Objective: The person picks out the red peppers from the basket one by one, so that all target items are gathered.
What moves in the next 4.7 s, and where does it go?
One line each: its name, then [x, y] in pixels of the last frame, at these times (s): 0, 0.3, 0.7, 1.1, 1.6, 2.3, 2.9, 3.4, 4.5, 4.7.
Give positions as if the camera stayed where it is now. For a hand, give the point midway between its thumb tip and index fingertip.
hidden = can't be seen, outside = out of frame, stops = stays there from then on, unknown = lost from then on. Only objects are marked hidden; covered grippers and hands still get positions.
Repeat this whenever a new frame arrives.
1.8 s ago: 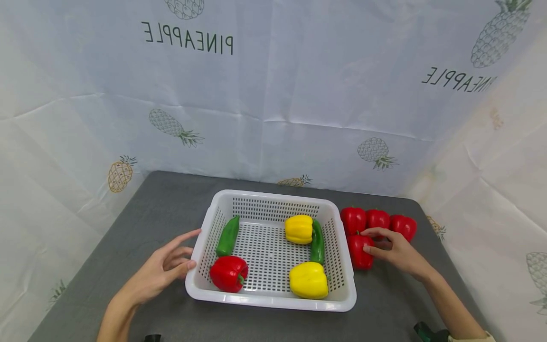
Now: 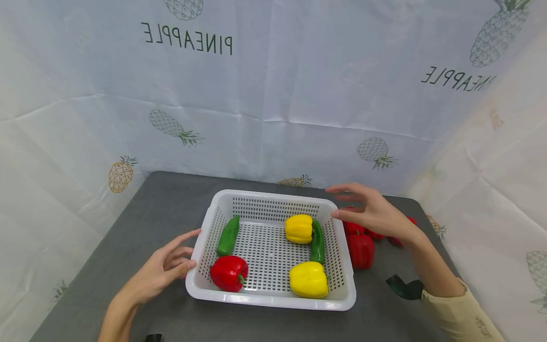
red bell pepper: [229, 273] [229, 273] [229, 273] [229, 273] [229, 273] [229, 273] [228, 274] [231, 274] [253, 256] [260, 248]
right hand: [332, 206] [307, 210] [277, 217] [251, 228] [234, 244] [224, 264] [224, 268] [226, 274] [246, 260] [253, 250]

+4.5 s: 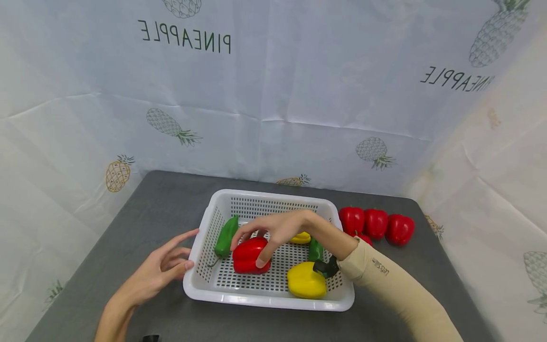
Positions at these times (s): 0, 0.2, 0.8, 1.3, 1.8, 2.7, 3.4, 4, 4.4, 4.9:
red bell pepper: [251, 256] [258, 248] [285, 232] [299, 221] [304, 215] [314, 208] [326, 211] [338, 216] [347, 216] [358, 214]
right hand: [244, 260] [251, 250] [278, 233] [299, 222] [307, 211] [321, 200] [332, 200] [342, 204] [349, 202] [356, 206]

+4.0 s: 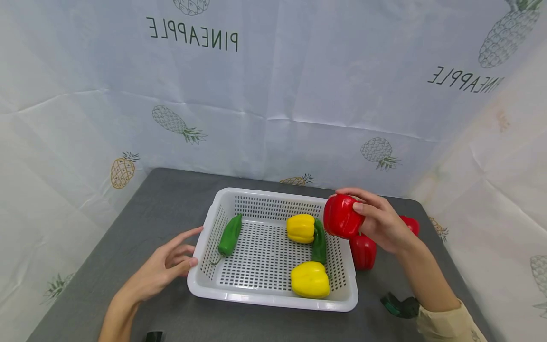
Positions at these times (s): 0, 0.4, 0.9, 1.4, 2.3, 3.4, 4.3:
red bell pepper: [344, 216] [353, 216] [364, 215] [385, 223] [397, 246] [390, 256] [389, 256]
right hand: [347, 204] [354, 202] [362, 206] [382, 215] [395, 241] [387, 251] [385, 250]

